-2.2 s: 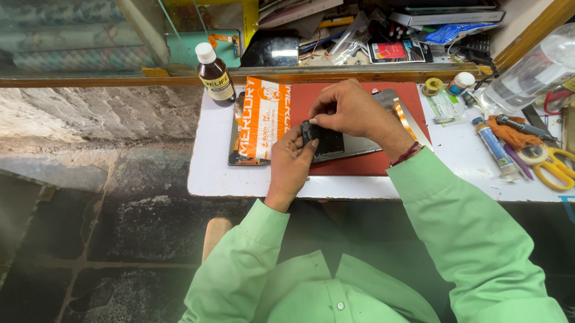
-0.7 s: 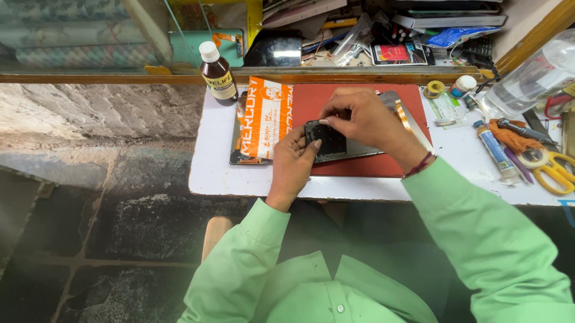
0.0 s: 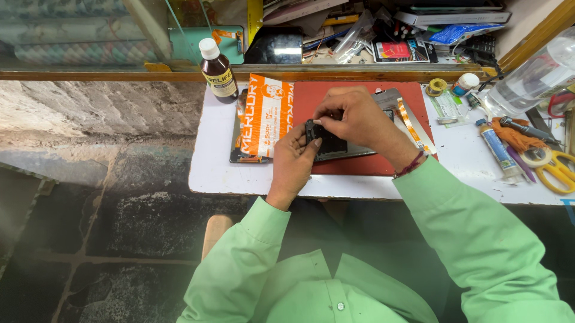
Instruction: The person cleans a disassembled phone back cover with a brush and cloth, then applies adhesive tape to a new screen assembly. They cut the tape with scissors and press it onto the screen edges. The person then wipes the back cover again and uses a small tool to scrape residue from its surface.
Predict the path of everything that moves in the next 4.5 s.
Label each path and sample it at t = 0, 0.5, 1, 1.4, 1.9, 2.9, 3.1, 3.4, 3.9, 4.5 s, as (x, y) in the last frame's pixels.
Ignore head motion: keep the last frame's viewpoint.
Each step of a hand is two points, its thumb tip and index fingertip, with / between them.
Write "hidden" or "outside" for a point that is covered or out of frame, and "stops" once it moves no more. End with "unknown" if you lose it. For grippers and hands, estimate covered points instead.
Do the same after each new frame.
left hand: (320, 141)/(320, 124) (321, 141)/(320, 123) (320, 138)/(320, 123) (301, 126)/(297, 115) (309, 125)/(303, 129) (303, 127)/(297, 127) (309, 130)/(294, 114) (310, 139)/(306, 128) stops
right hand: (321, 122)/(319, 118) (320, 122)/(315, 117) (350, 118)/(352, 112) (355, 117)/(357, 114) (354, 117)/(355, 115) (353, 116)/(354, 115) (351, 119)/(353, 116) (349, 120)/(353, 116) (310, 139)/(312, 135) (308, 137)/(311, 135)

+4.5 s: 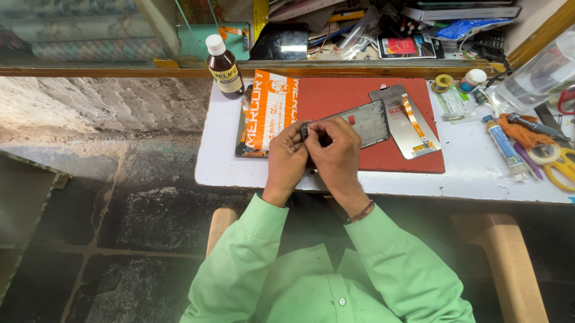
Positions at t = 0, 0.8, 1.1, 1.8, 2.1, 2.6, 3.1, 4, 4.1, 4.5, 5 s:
grey phone frame with black patch: (348, 128) (346, 129) (344, 132) (343, 134) (343, 134) (343, 133) (343, 134) (345, 138) (344, 142) (345, 154) (342, 155)
left hand: (310, 136)/(314, 121) (311, 139)/(312, 122) (314, 141)/(312, 124) (314, 141)/(312, 124) (314, 141)/(312, 124) (315, 141)/(313, 123) (315, 141)/(313, 123) (318, 145)/(313, 127) (318, 148)/(311, 129) (342, 145)/(345, 126) (338, 149)/(344, 129)
right hand: (312, 131)/(314, 129) (314, 130)/(317, 128) (332, 123)/(335, 121) (351, 118)/(354, 117) (350, 118)/(352, 118) (350, 119)/(351, 118) (358, 115)/(359, 114) (365, 118)/(367, 117) (363, 121)/(363, 120) (359, 129)/(361, 127) (352, 133)/(353, 130)

